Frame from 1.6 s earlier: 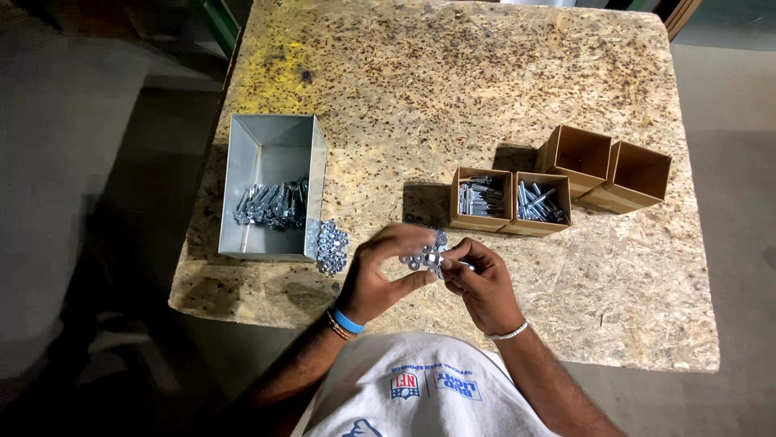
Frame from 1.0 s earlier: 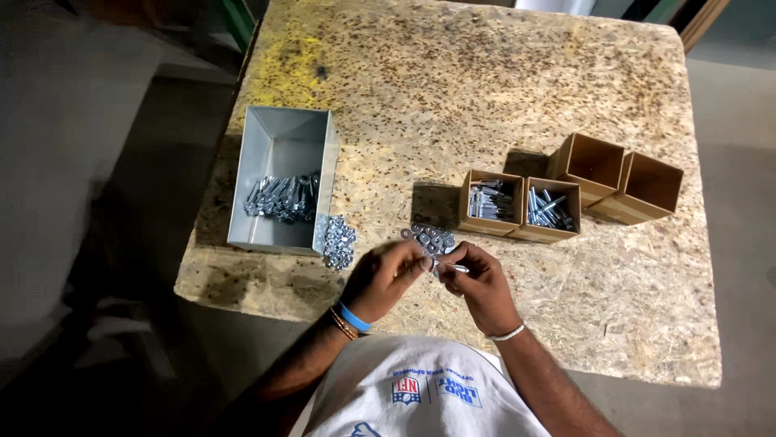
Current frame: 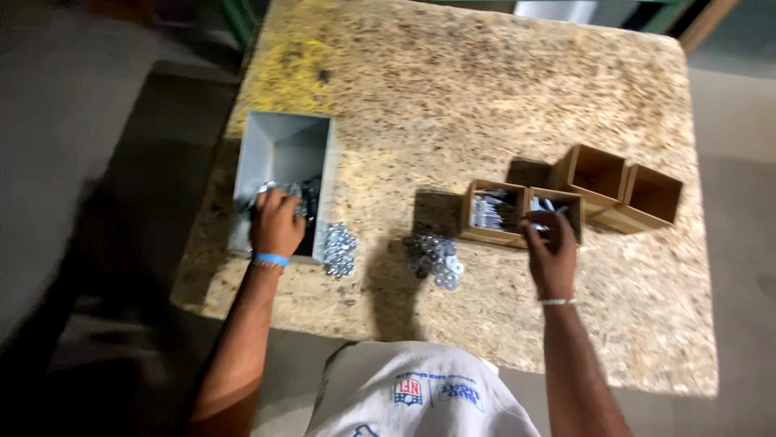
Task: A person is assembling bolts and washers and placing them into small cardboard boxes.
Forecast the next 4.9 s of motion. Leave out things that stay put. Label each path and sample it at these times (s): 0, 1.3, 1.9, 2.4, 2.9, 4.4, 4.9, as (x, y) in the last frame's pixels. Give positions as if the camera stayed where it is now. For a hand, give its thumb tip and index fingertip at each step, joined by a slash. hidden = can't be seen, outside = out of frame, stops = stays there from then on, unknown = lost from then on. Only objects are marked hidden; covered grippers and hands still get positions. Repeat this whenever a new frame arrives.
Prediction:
steel bolt: hidden hidden (487, 208) (466, 242) (451, 255) (448, 275) (455, 265)
steel sleeve: hidden hidden (571, 222) (515, 244) (500, 254) hidden hidden
left hand: (298, 215)/(297, 206) (499, 224)/(497, 217) (490, 215)/(492, 195) (467, 246)/(458, 233) (451, 260)/(437, 251) (439, 271)/(446, 262) (382, 257)/(378, 252)
right hand: (521, 224)/(529, 214) (565, 228)/(554, 229) (595, 218)/(595, 213) (546, 237)/(541, 231) (530, 248)/(526, 243) (451, 270)/(455, 282) (462, 262)/(466, 276)

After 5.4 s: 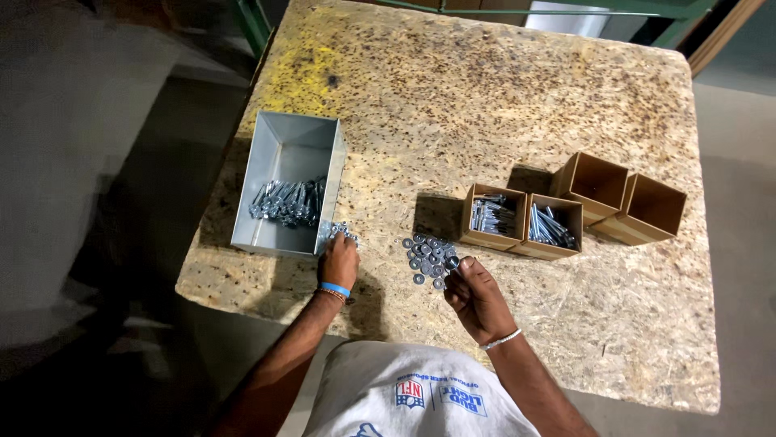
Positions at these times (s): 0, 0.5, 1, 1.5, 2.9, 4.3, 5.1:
steel bolt: (452, 265) (455, 265) (472, 273) (471, 277) (411, 273) hidden hidden
flat steel washer: (452, 262) (456, 262) (462, 268) (455, 270) (407, 273) hidden hidden
steel hex nut: hidden (355, 241) (432, 261) (449, 268) (401, 273) hidden hidden
left hand: (354, 253)/(349, 249) (353, 259)/(354, 253) (433, 264)/(434, 252) (449, 275)/(449, 265) (398, 267)/(396, 280) (469, 222)/(472, 223) (486, 212)/(488, 205)
right hand: (462, 264)/(463, 273) (465, 265)/(466, 273) (462, 266)/(463, 274) (461, 273)/(461, 277) (411, 271)/(413, 282) (569, 230)/(571, 226) (558, 276)/(547, 258)

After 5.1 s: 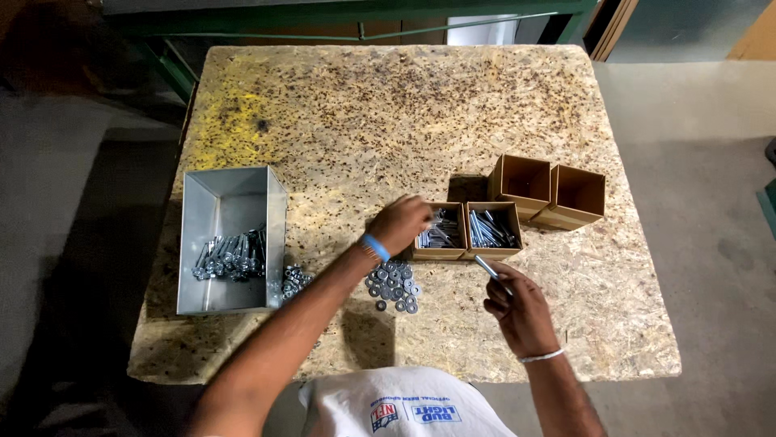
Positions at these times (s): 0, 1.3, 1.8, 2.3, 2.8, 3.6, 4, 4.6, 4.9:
steel bolt: (434, 222) (432, 290) (409, 297) (405, 288) (400, 293) (406, 308) stops
steel sleeve: (490, 271) (437, 299) hidden hidden hidden (415, 309) stops
flat steel washer: hidden hidden (401, 288) (404, 286) (400, 292) (399, 305) (400, 307) (393, 308) (391, 310)
left hand: (428, 229)/(428, 222) (388, 301)/(376, 300) (396, 285)/(397, 278) (339, 294)/(341, 284) (323, 285)/(321, 284) (390, 313)/(386, 302) (390, 312)/(388, 302) (390, 310)/(386, 302) (388, 306)/(387, 307)
right hand: (498, 281)/(486, 265) (436, 293)/(430, 289) (413, 296)/(410, 298) (412, 287)/(409, 294) (408, 295)/(406, 298) (401, 312)/(403, 309) (403, 310)/(405, 310) (396, 314)/(401, 307) (394, 316)/(400, 309)

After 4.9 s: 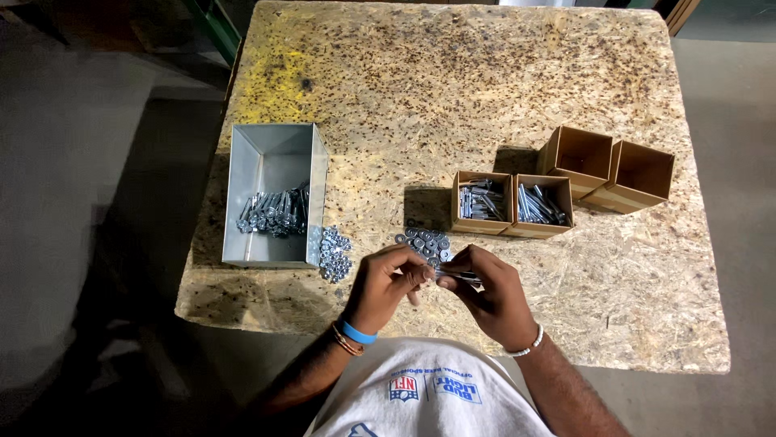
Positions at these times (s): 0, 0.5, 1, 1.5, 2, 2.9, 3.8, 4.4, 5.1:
steel bolt: (453, 276) (454, 270) (447, 268) (408, 269) (373, 278) hidden hidden hidden hidden
steel sleeve: (460, 277) (461, 272) (455, 269) (416, 269) (378, 278) hidden hidden hidden hidden
flat steel washer: (436, 273) (440, 268) (431, 266) (393, 271) (364, 279) hidden hidden hidden hidden
steel hex nut: (432, 273) (435, 268) (425, 266) (385, 271) (357, 279) hidden hidden hidden hidden
steel bolt: hidden hidden hidden hidden hidden hidden hidden (437, 221) (451, 249)
steel sleeve: hidden hidden hidden hidden hidden hidden hidden (501, 220) (492, 256)
left hand: (433, 269)/(431, 271) (432, 280)/(435, 260) (414, 269)/(419, 267) (384, 268)/(385, 278) (353, 278)/(353, 289) (250, 225)/(249, 215) (486, 204)/(490, 203) (436, 224)/(437, 214) (464, 272)/(457, 255)
right hand: (439, 279)/(446, 273) (445, 272)/(445, 272) (434, 271)/(438, 269) (394, 275)/(399, 267) (366, 267)/(375, 275) (556, 206)/(558, 200) (531, 208)/(534, 207) (516, 223)/(507, 222) (454, 258)/(444, 252)

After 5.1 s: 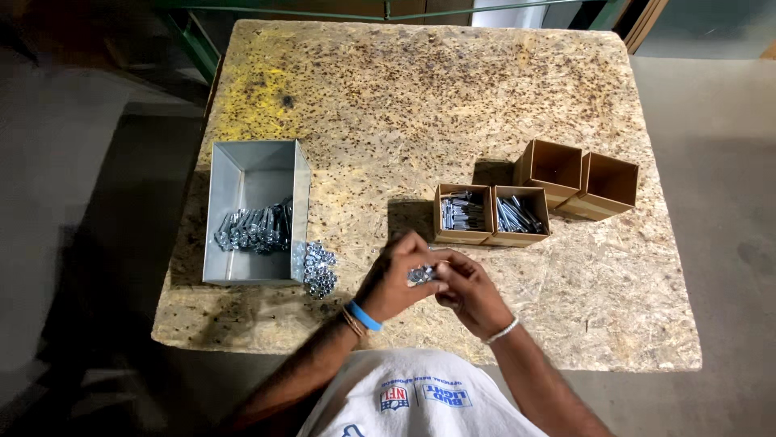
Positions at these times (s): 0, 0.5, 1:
steel bolt: (434, 259) (460, 275) (451, 273)
steel sleeve: (473, 265) (469, 287) (462, 285)
left hand: (447, 281)/(440, 265) (407, 263)/(401, 258) (406, 265)/(404, 264)
right hand: (437, 268)/(428, 262) (464, 274)/(455, 267) (455, 273)/(448, 268)

